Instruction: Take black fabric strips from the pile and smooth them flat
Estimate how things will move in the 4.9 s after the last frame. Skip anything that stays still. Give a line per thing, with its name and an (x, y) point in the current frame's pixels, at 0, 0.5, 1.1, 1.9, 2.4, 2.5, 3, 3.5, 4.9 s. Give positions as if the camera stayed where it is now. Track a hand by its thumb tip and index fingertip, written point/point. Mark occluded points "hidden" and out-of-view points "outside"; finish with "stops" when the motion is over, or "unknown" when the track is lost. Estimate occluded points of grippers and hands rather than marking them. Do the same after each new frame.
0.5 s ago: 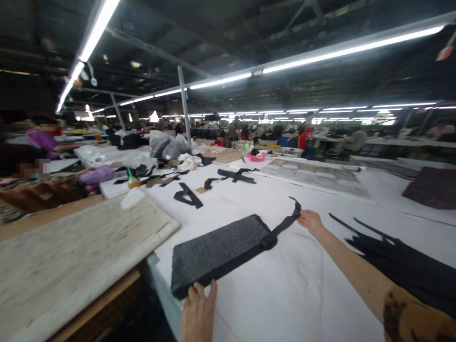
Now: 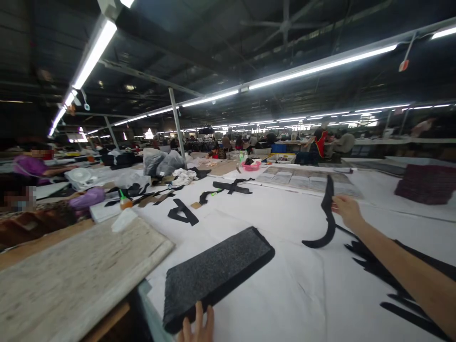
black fabric strip: (331, 224) (278, 277) (266, 304) (258, 318) (259, 315) (259, 314) (258, 319) (247, 337) outside
right hand: (330, 195)/(330, 199) (258, 287)/(257, 299) (252, 328)/(244, 336) (228, 340)/outside outside outside outside outside outside

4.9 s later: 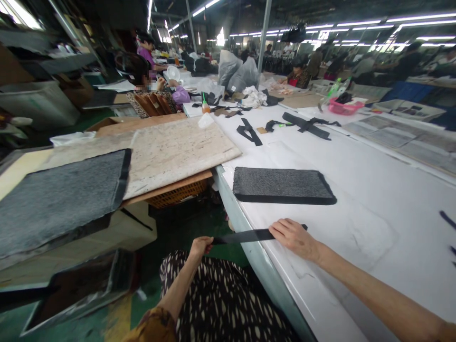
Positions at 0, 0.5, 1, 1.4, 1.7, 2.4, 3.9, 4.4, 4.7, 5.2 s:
black fabric strip: (258, 235) (247, 237) (253, 236) (252, 236) (232, 242) (218, 246) (323, 228) outside hidden hidden
left hand: (218, 235)/(213, 242) (219, 231)/(220, 232) (252, 233)/(248, 241) (250, 233)/(247, 240) (232, 238)/(229, 246) (218, 241)/(213, 253) unknown
right hand: (277, 230)/(271, 232) (261, 230)/(259, 233) (268, 230)/(266, 232) (285, 227)/(279, 228) (260, 225)/(259, 228) (273, 223)/(267, 224) (393, 225)/(403, 239) outside outside (280, 216)/(279, 215)

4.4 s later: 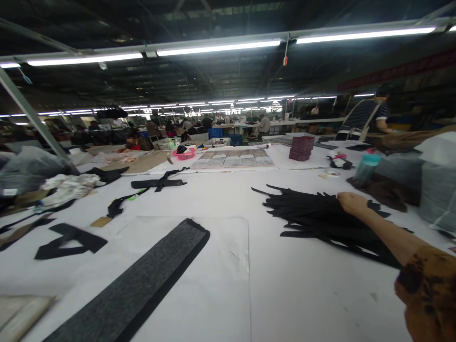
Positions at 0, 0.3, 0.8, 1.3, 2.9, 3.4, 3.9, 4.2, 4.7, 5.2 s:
black fabric strip: hidden hidden (156, 317) (156, 317) (155, 333) (207, 239) (218, 230) (226, 224) (197, 318) (199, 314)
right hand: (336, 190)/(342, 200) (319, 194)/(314, 196) outside outside outside (209, 216)/(212, 217) unknown

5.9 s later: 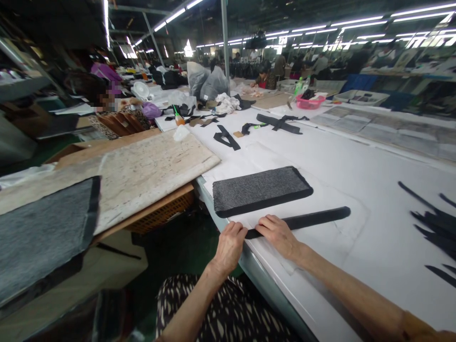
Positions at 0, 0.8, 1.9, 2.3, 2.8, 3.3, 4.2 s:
black fabric strip: (296, 222) (299, 223) (285, 224) (283, 223) (270, 234) (246, 246) (249, 243)
left hand: (243, 233)/(246, 236) (243, 239)/(246, 240) (236, 235)/(235, 243) (234, 236)/(233, 244) (224, 245)/(223, 251) (212, 255)/(209, 262) (242, 241)/(240, 252)
right hand: (259, 229)/(258, 232) (260, 232)/(255, 232) (250, 234)/(249, 235) (256, 232)/(252, 233) (273, 230)/(266, 230) (256, 238)/(252, 240) (270, 233)/(264, 234)

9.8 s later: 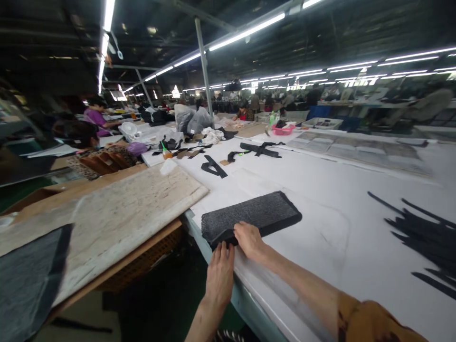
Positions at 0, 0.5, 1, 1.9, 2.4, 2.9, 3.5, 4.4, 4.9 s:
black fabric strip: (262, 231) hidden hidden (294, 249) (293, 249) (293, 250) (293, 249) (291, 250) (285, 252)
left hand: (222, 261)/(232, 245) (225, 252)/(235, 238) (228, 250)/(238, 239) (243, 263)/(243, 256) (235, 271)/(244, 259) (235, 269)/(242, 273) (238, 277)/(244, 274) (224, 288)/(234, 275) (223, 267)/(229, 269)

